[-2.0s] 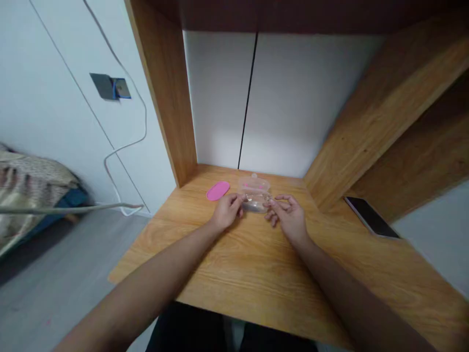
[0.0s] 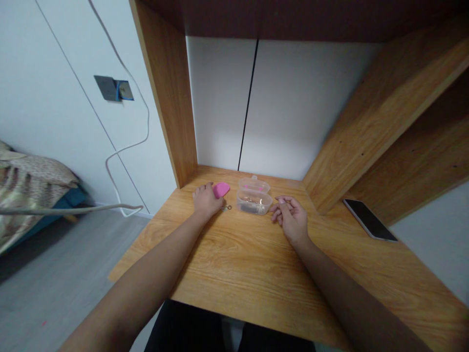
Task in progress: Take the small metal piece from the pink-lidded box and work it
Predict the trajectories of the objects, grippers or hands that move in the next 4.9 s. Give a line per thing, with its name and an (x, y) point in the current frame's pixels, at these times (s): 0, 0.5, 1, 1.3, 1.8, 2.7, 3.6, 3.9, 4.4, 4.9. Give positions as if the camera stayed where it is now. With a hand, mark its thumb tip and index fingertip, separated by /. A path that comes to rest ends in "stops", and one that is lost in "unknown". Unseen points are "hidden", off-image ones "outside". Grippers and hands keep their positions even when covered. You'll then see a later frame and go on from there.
pink oval tray insert: (221, 190) (244, 189) (260, 194) (260, 195) (253, 197) stops
small black hoop earrings: (229, 207) (229, 207) (229, 207) (229, 207) (229, 207) (229, 207) (229, 207) (229, 207) (238, 211) (248, 215)
left hand: (221, 198)/(213, 185) (239, 199)/(238, 182) (250, 207)/(248, 186) (245, 206)/(242, 186) (244, 206)/(242, 188) (245, 208)/(242, 193) (244, 206)/(241, 190) (243, 213)/(239, 188) (231, 209)/(231, 209) (248, 214)/(248, 216)
right hand: (281, 199)/(277, 201) (268, 208)/(268, 200) (270, 205)/(268, 203) (270, 204)/(268, 201) (262, 208)/(261, 204) (260, 210)/(257, 199) (261, 208)/(258, 197) (261, 207)/(258, 195) (262, 207)/(262, 194) (258, 218)/(256, 215)

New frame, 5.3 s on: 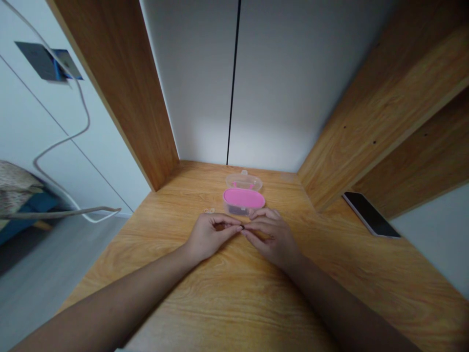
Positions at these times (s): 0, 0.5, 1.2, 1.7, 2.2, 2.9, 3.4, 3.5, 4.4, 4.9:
small black hoop earrings: (243, 227) (242, 228) (255, 213) (245, 226) (243, 228) (241, 227) (243, 230) (243, 230) (261, 200) (256, 202)
left hand: (242, 227)/(242, 225) (242, 231)/(240, 232) (235, 214)/(235, 217) (241, 230)/(240, 228) (244, 233)/(244, 233) (245, 232)/(242, 234) (246, 236)/(245, 236) (247, 237)/(246, 237) (218, 201)/(220, 210) (209, 212)/(211, 205)
right hand: (243, 231)/(242, 229) (247, 230)/(245, 231) (258, 218)/(256, 220) (251, 228)/(248, 230) (248, 228)/(245, 231) (245, 237)/(239, 224) (246, 236)/(240, 229) (246, 236)/(240, 229) (260, 202)/(263, 201) (274, 202)/(268, 202)

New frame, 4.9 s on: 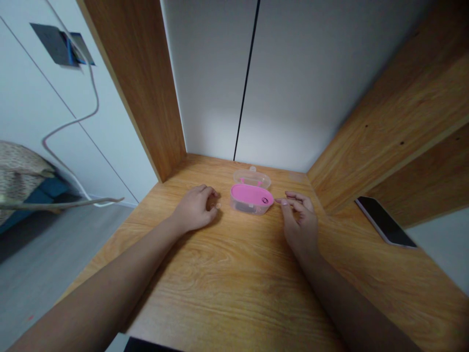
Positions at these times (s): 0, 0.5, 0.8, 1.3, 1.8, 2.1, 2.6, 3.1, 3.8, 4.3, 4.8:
small silver hoop earrings: hidden hidden hidden (227, 212) (226, 212) (232, 215) (226, 210) (220, 205) (228, 218) (238, 229) (243, 228)
left hand: (215, 207)/(217, 200) (219, 208)/(221, 209) (224, 208)/(226, 211) (227, 210)/(231, 207) (226, 213)/(232, 211) (232, 216)/(234, 216) (225, 212)/(232, 213) (219, 207)/(224, 209) (224, 220)/(231, 221) (237, 230)/(237, 231) (245, 233)/(244, 233)
right hand: (284, 201)/(277, 201) (284, 203)/(276, 203) (284, 202)/(276, 203) (283, 203)/(275, 203) (283, 203)/(274, 204) (282, 203)/(274, 203) (283, 205)/(275, 205) (240, 242)/(235, 221) (247, 234)/(241, 227) (248, 234)/(246, 235) (248, 231)/(248, 230)

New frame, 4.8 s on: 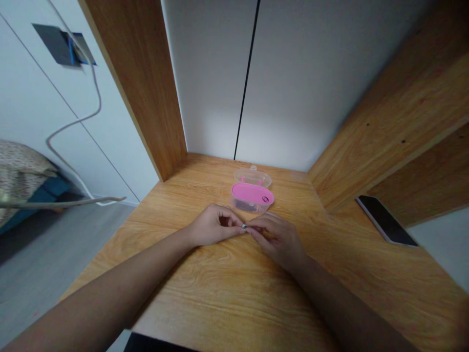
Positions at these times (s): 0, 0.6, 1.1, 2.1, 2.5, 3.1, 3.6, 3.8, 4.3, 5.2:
small silver hoop earrings: (244, 226) (246, 228) (247, 225) (265, 210) (251, 216) (248, 222) (249, 223) (249, 225) (262, 210) (257, 199)
left hand: (246, 231)/(245, 231) (247, 230)/(244, 231) (247, 227)/(244, 230) (240, 208)/(241, 212) (246, 218)/(247, 218) (250, 225)/(250, 225) (250, 225)/(247, 229) (250, 227)/(248, 230) (240, 211)/(242, 214) (223, 206)/(227, 203)
right hand: (249, 229)/(248, 228) (252, 230)/(246, 228) (252, 228)/(249, 225) (269, 215)/(266, 211) (261, 222)/(258, 221) (253, 227)/(250, 223) (250, 228)/(247, 221) (250, 230)/(247, 223) (261, 214)/(263, 210) (283, 195)/(274, 192)

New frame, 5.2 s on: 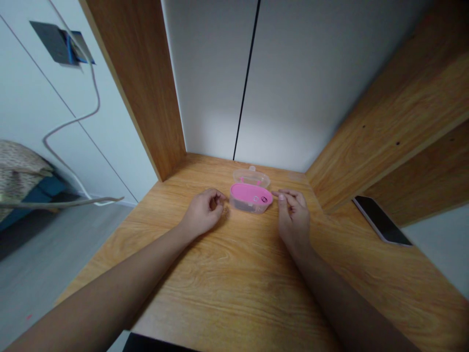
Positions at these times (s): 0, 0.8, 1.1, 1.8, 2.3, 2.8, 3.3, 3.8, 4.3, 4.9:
small rose-gold hoop earrings: hidden hidden hidden hidden (224, 213) (245, 223) (247, 226) (249, 225) (248, 223) (251, 214)
left hand: (222, 207)/(226, 203) (223, 217)/(227, 208) (220, 221)/(231, 213) (222, 219)/(222, 216) (226, 213)/(224, 216) (247, 225)/(243, 224) (249, 229)/(247, 225) (249, 230)/(248, 231) (249, 226)/(247, 228) (245, 216)/(243, 219)
right hand: (282, 195)/(273, 193) (280, 203)/(270, 200) (281, 203)/(272, 200) (281, 203)/(271, 201) (283, 202)/(273, 201) (252, 231)/(249, 222) (252, 229)/(249, 227) (254, 228)/(249, 225) (252, 227)/(248, 224) (259, 220)/(259, 216)

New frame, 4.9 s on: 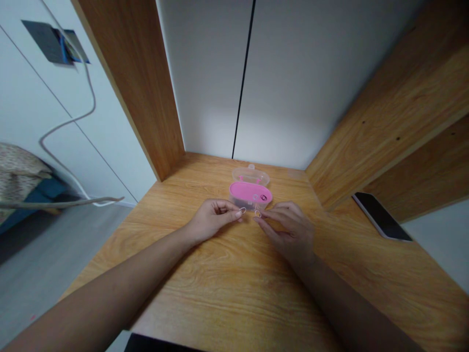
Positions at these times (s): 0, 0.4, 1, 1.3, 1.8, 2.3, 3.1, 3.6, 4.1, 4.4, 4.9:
small rose-gold hoop earrings: (250, 212) (247, 221) (245, 226) (245, 222) (245, 224) (244, 225) (239, 187) (241, 191) stops
left hand: (244, 214)/(242, 217) (247, 226)/(246, 227) (247, 228)/(246, 228) (246, 228)/(245, 222) (242, 227)/(245, 224) (241, 228)/(243, 225) (237, 188)/(235, 189) (226, 189)/(228, 191) (228, 213)/(231, 212) (229, 213)/(229, 214) (243, 219)/(240, 225)
right hand: (258, 219)/(258, 214) (252, 225)/(247, 220) (249, 227)/(246, 224) (250, 226)/(249, 223) (249, 225)/(249, 225) (248, 227)/(246, 223) (276, 206)/(272, 197) (276, 207)/(272, 199) (271, 208)/(266, 203) (270, 209)/(265, 203) (255, 226)/(251, 220)

